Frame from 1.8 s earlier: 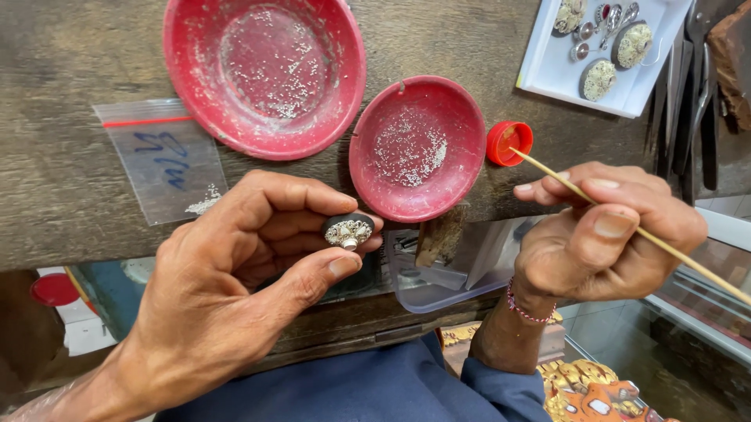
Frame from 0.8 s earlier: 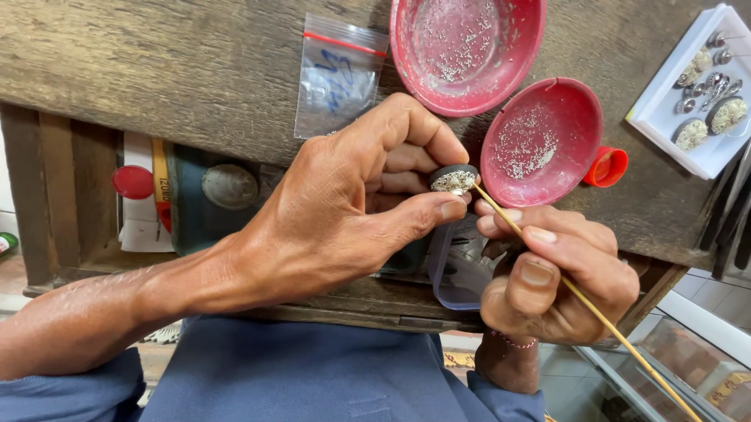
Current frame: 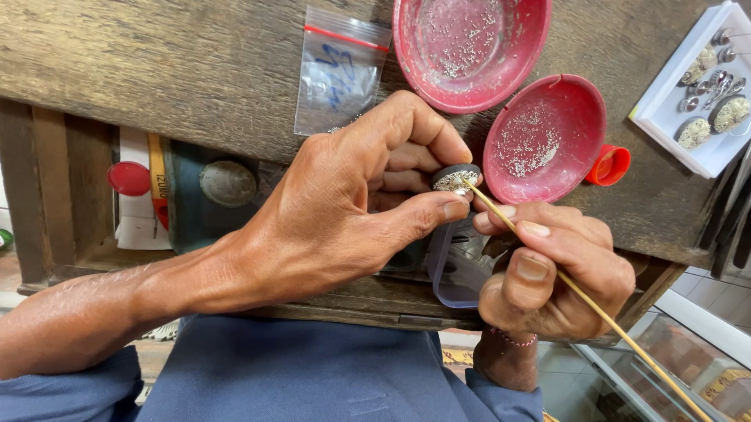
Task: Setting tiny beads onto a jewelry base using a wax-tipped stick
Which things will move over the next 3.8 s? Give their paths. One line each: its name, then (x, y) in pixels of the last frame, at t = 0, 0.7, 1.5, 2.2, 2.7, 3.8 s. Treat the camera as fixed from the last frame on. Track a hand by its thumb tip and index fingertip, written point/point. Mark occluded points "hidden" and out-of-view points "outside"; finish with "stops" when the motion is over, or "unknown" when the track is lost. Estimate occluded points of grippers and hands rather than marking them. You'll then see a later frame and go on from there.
long thin wooden stick: (588, 301) (583, 301) (642, 260) (641, 252) (642, 249) (643, 244)
left hand: (465, 205)/(458, 165) (468, 206)/(461, 168) (465, 212)/(466, 165) (466, 211)/(470, 164) stops
right hand: (534, 251)/(521, 229) (540, 260)/(524, 230) (603, 210)/(581, 199) (604, 205)/(587, 196) (601, 201)/(583, 197) (602, 197)/(586, 190)

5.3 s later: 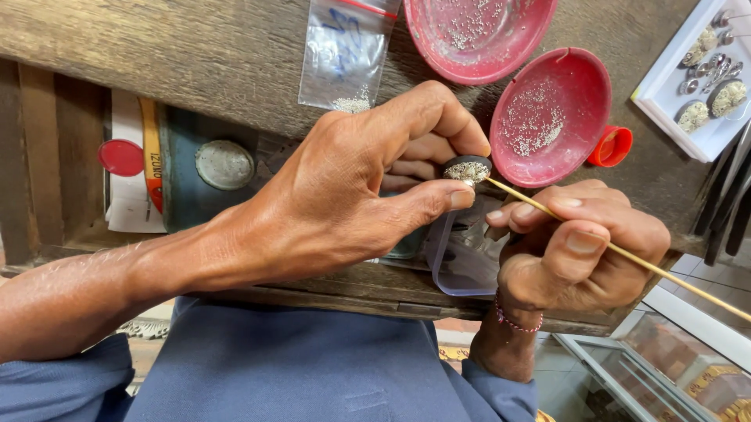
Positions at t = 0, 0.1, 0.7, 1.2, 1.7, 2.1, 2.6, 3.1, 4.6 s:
long thin wooden stick: (622, 251) (622, 252) (619, 245) (615, 242) (612, 240) (614, 243) (633, 249) (741, 238) (671, 260)
right hand: (596, 226)/(577, 207) (593, 224)/(573, 205) (586, 212)/(566, 202) (585, 212)/(567, 202) (588, 213)/(566, 202) (588, 215)/(564, 203) (612, 223)/(592, 209) (719, 191)/(684, 184) (675, 244)/(651, 220)

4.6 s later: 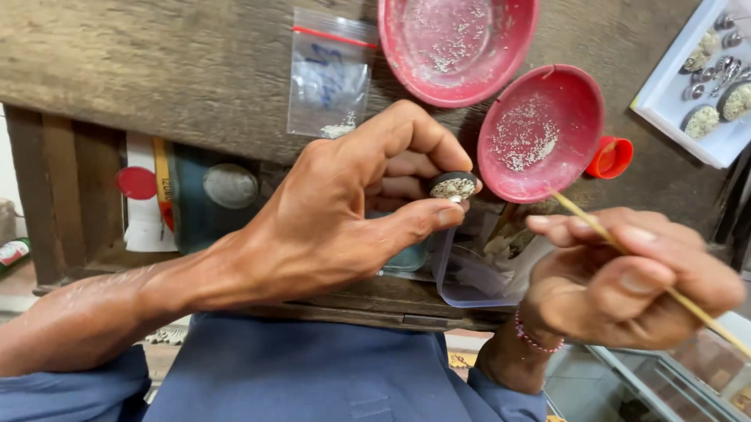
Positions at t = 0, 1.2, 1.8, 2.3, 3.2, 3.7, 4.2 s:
long thin wooden stick: (663, 284) (607, 300) (606, 295) (602, 291) (608, 283) (622, 272) (647, 254)
left hand: (459, 215)/(457, 171) (457, 222)/(452, 179) (455, 223)/(454, 180) (449, 220)/(461, 178) (456, 217)/(474, 182) (464, 216)/(482, 177) (465, 211)/(486, 172)
right hand: (662, 269)/(645, 239) (557, 262)/(546, 228) (558, 257)/(550, 225) (561, 257)/(557, 227) (570, 255)/(560, 230) (585, 250)/(565, 236) (646, 234)/(612, 224)

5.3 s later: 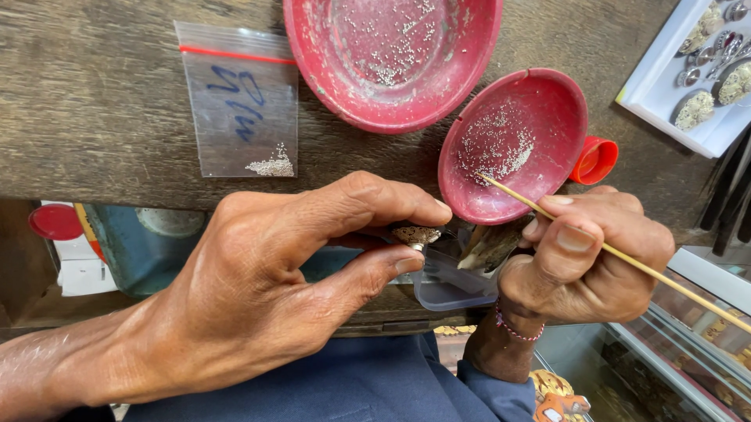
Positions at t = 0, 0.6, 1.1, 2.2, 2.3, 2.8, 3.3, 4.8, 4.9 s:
ornate silver jewelry piece on a black round base: (415, 234) (416, 239) (412, 248) stops
long thin wooden stick: (622, 256) (623, 281) (609, 339) (602, 332) (600, 332) (599, 337) (599, 336) (590, 351) (590, 352)
left hand: (420, 261)/(440, 208) (419, 262)/(439, 210) (415, 276)/(424, 231) stops
right hand: (585, 218)/(566, 205) (613, 260)/(584, 239) (588, 325)/(559, 282) (557, 303)/(543, 266) (561, 307)/(543, 266) (546, 299)/(542, 269) (543, 295)/(538, 262) (523, 292)/(521, 269) (525, 292)/(525, 271)

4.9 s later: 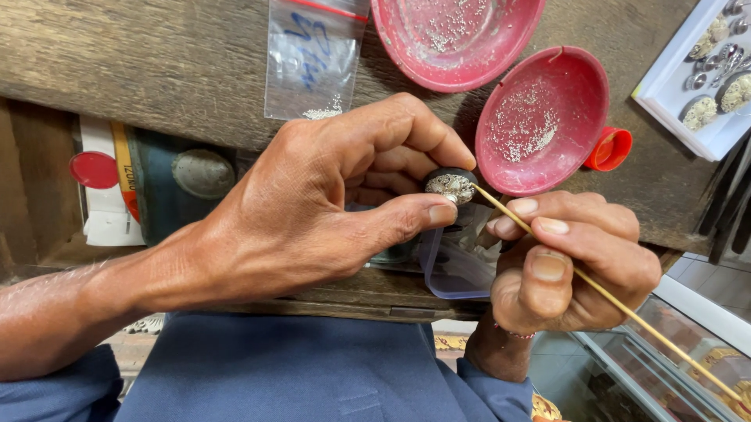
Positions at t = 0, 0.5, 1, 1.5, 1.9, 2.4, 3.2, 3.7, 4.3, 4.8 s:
long thin wooden stick: (609, 297) (604, 296) (605, 297) (603, 296) (604, 299) (603, 296) (605, 298) (604, 298) (605, 292) (657, 263)
left hand: (453, 214)/(467, 173) (451, 215)/(462, 173) (454, 215)/(455, 177) (451, 215)/(454, 174) (451, 214)/(452, 174) (452, 212)/(455, 176) (450, 213)/(454, 174) (448, 214)/(455, 173) (448, 214)/(457, 172) (456, 204)/(466, 162)
right hand: (550, 243)/(549, 229) (548, 243)/(541, 228) (553, 246)/(551, 233) (547, 247)/(547, 230) (552, 250)/(553, 237) (551, 246)/(552, 233) (549, 248)/(545, 232) (550, 247)/(552, 238) (553, 250)/(553, 230) (615, 214)/(618, 209)

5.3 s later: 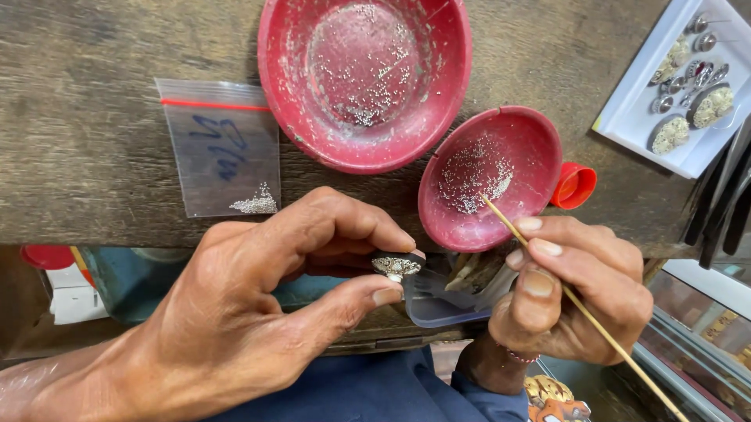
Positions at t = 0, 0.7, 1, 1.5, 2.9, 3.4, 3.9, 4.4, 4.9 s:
ornate silver jewelry piece on a black round base: (397, 265) (396, 264) (396, 264) (395, 264) (381, 286) stops
long thin wooden stick: (589, 314) (583, 310) (584, 310) (582, 308) (555, 388) (553, 385) (549, 390) (550, 391) (554, 387)
left hand: (396, 293)/(402, 240) (392, 289)/(403, 239) (395, 290)/(404, 240) (394, 289)/(405, 239) (386, 314)/(389, 275) (384, 314)/(387, 275) (383, 314)/(388, 274) (384, 314)/(388, 278) (385, 309)/(393, 267)
right hand: (544, 262)/(548, 255) (537, 263)/(549, 254) (542, 259)/(544, 251) (538, 258)/(544, 248) (504, 332)/(510, 314) (498, 326)/(504, 309) (496, 329)/(507, 317) (499, 334)/(507, 319) (505, 341)/(520, 316)

